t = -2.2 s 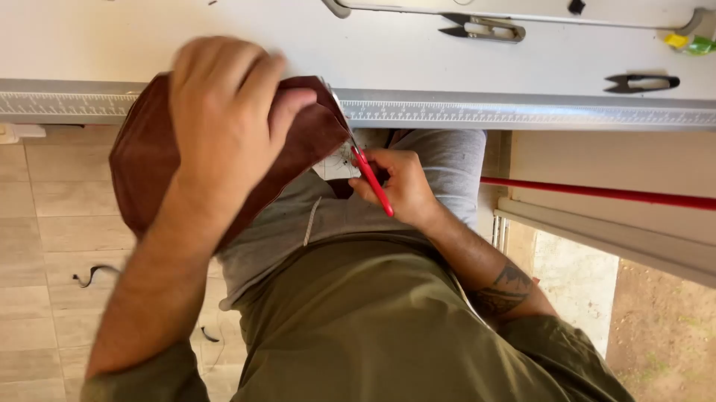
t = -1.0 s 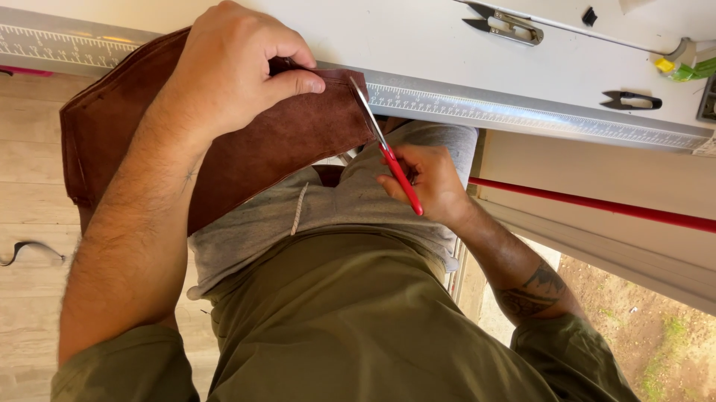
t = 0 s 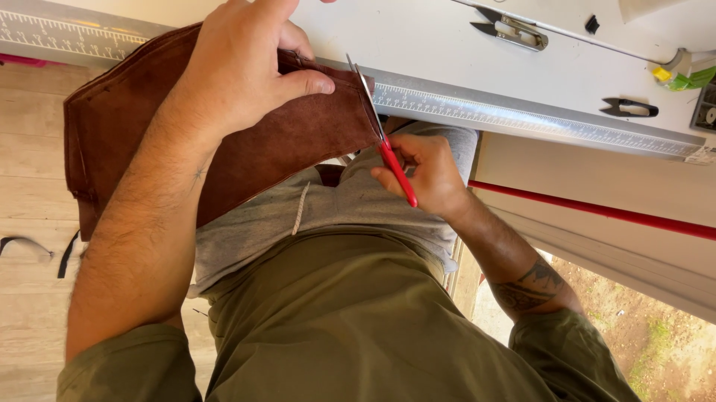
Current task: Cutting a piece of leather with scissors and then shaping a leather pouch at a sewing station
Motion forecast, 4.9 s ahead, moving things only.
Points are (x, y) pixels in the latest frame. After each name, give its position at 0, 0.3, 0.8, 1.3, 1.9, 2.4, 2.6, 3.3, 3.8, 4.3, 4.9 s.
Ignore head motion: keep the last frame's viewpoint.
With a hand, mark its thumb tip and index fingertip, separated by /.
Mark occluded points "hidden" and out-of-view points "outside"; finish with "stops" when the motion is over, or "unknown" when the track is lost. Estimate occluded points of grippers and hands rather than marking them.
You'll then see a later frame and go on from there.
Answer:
brown leather pouch piece: (229, 152) (231, 152) (232, 152) (231, 150) (195, 148) outside outside outside outside outside outside
red-handled scissors: (384, 142) (381, 129) (379, 127) (409, 119) (378, 137) (362, 95) (362, 111) (398, 175) (392, 177) (401, 183) (397, 156)
left hand: (336, 91)/(326, 6) (336, 94)/(312, 11) (337, 95)/(309, 23) (338, 95)/outside (293, 25)/(272, 9) (257, 87)/(258, 69) (227, 117)/(169, 89) outside (323, 93)/(299, 78) (334, 79)/(349, 93) (364, 125)/(351, 112)
right hand: (372, 171)/(388, 168) (366, 158)/(386, 157) (363, 160)/(374, 149) (381, 157)/(387, 120) (349, 175)/(359, 156) (322, 127)/(334, 101) (321, 147)/(330, 116) (376, 201)/(382, 195) (379, 209)/(384, 199) (387, 214)/(393, 207) (384, 185)/(391, 182)

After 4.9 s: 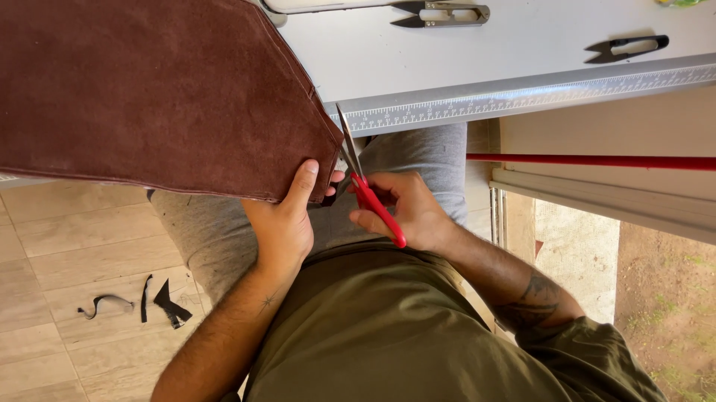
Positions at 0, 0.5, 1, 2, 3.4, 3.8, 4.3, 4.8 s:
brown leather pouch piece: (151, 95) (147, 111) (151, 117) (160, 125) (184, 131) (189, 131) (196, 137) (205, 137)
red-handled scissors: (360, 181) (359, 190) (358, 189) (361, 193) (369, 189) (369, 197) (367, 191) (367, 189)
left hand: (316, 162)/(302, 151) (321, 176)/(315, 166) (326, 183)/(315, 169) (337, 194)/(326, 185) (337, 209)/(313, 183) (334, 209)/(310, 185) (337, 210)/(313, 188) (334, 215)/(312, 192)

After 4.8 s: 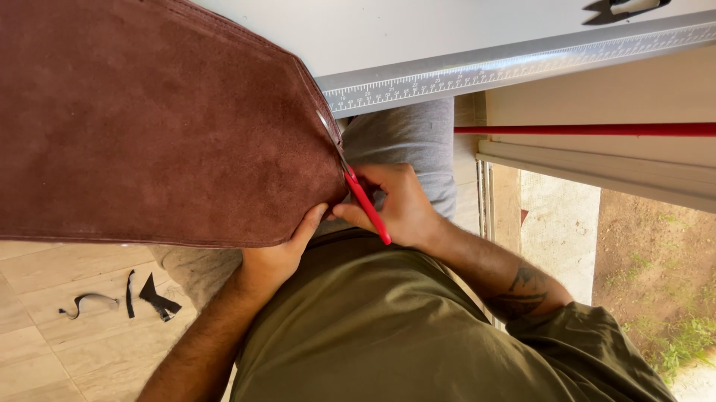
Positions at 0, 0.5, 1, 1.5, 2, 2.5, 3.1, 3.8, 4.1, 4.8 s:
brown leather pouch piece: (151, 128) (158, 132) (164, 133) (165, 131) (166, 133) (152, 128) (128, 182) (160, 199) (141, 199) (193, 215)
red-handled scissors: (349, 174) (350, 178) (353, 180) (354, 181) (357, 176) (354, 176) (355, 178) (367, 177) (368, 182) (372, 174)
left hand: (315, 204)/(289, 181) (318, 203)/(291, 183) (319, 207)/(296, 188) (324, 206)/(300, 185) (325, 206)/(303, 191) (252, 218)/(234, 169) (262, 213)/(226, 186) (270, 215)/(233, 186) (264, 216)/(236, 192) (274, 216)/(241, 188)
right hand: (336, 207)/(351, 199) (334, 206)/(344, 192) (337, 209)/(348, 190) (337, 203)/(345, 198) (347, 202)/(357, 198) (345, 200)/(353, 193) (342, 216)/(358, 202) (354, 206)/(360, 190) (353, 205)/(360, 194) (358, 202)/(366, 192)

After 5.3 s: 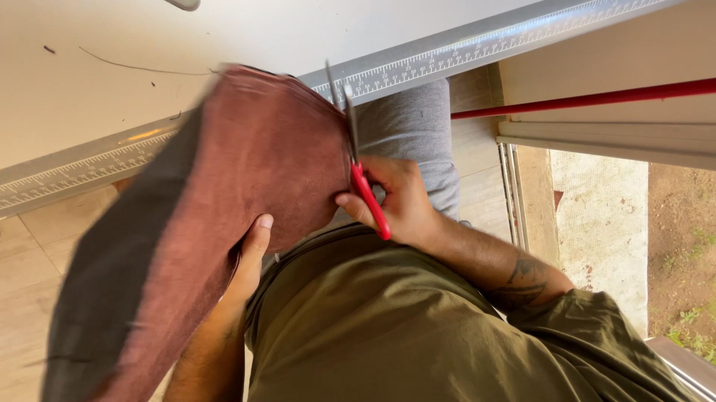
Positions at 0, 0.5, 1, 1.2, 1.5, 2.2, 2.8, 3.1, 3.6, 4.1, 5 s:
brown leather pouch piece: (196, 223) (162, 203) (141, 147) (140, 151) (144, 159) (159, 172) (164, 176) (158, 164) (161, 155) (157, 145) (157, 155)
red-handled scissors: (357, 168) (356, 174) (356, 191) (355, 188) (354, 194) (362, 192) (361, 193) (361, 195) (361, 188) (359, 193) (357, 196)
left hand: (265, 218)/(242, 196) (246, 227)/(204, 189) (187, 238)/(124, 212) (186, 240)/(132, 216) (184, 242)/(118, 223) (193, 248)/(135, 219) (197, 246)/(147, 218) (192, 246)/(139, 212) (199, 245)/(134, 210) (196, 241)/(143, 205) (197, 244)/(140, 211)
right hand: (342, 194)/(352, 184) (344, 196)/(348, 182) (348, 230)/(347, 214) (346, 230)/(346, 209) (347, 237)/(353, 222) (354, 237)/(361, 211) (351, 234)/(365, 211) (352, 230)/(363, 211) (346, 223)/(370, 206) (345, 232)/(365, 217) (343, 245)/(364, 223)

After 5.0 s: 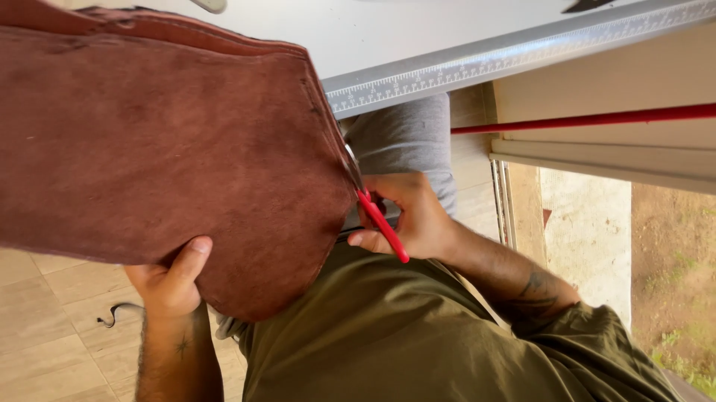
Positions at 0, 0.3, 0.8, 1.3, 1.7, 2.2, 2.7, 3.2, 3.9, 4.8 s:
brown leather pouch piece: (168, 151) (166, 147) (154, 131) (159, 133) (154, 131) (152, 134) (159, 139) (166, 134) (169, 131) (156, 169)
red-handled scissors: (365, 197) (366, 185) (359, 178) (354, 169) (346, 163) (343, 161) (351, 168) (361, 154) (356, 154) (341, 165)
left hand: (200, 241)/(146, 204) (218, 238)/(180, 196) (210, 233)/(165, 191) (208, 235)/(163, 192) (203, 237)/(163, 200) (203, 236)/(164, 205) (209, 235)/(165, 203) (217, 235)/(170, 197) (213, 238)/(174, 200) (160, 245)/(123, 181)
right hand: (351, 242)/(370, 224) (346, 219)/(359, 192) (344, 213)/(356, 202) (334, 198)/(347, 179) (328, 209)/(360, 193) (322, 209)/(354, 190) (332, 196)/(363, 199) (338, 186)/(370, 184) (331, 184)/(370, 188) (322, 206)/(356, 199)

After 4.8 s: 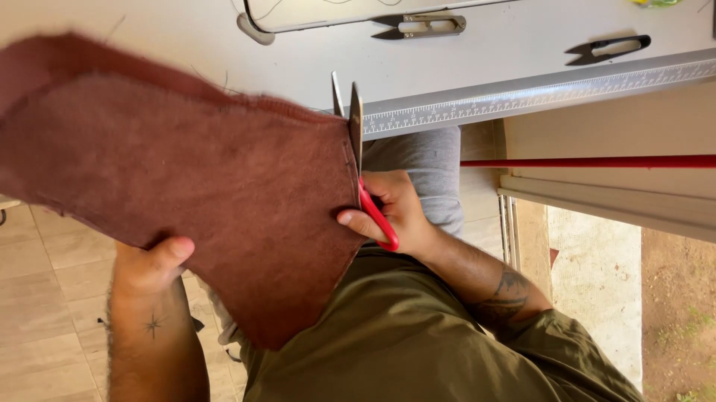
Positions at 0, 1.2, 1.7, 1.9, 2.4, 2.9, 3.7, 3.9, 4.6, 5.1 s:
brown leather pouch piece: (190, 173) (224, 214) (215, 224) (229, 230) (233, 230) (243, 239) (249, 242) (257, 266) (223, 242) (246, 239)
red-handled scissors: (360, 181) (350, 190) (359, 214) (357, 213) (354, 210) (346, 202) (356, 208) (349, 203) (335, 210) (336, 199)
left hand: (185, 242)/(159, 181) (190, 176)/(189, 138) (180, 192)/(185, 164) (190, 194)/(199, 170) (195, 199)/(205, 178) (206, 200)/(217, 182) (216, 207)/(220, 196) (227, 214)/(229, 216) (236, 188)/(231, 138) (260, 180)/(260, 132)
right hand: (340, 216)/(371, 214) (349, 243)/(358, 216) (361, 237)/(361, 227) (355, 251)/(350, 222) (351, 231)/(367, 229) (336, 236)/(341, 213) (354, 227)/(352, 220) (335, 240)/(358, 227) (331, 231)/(335, 230) (330, 227)/(337, 217)

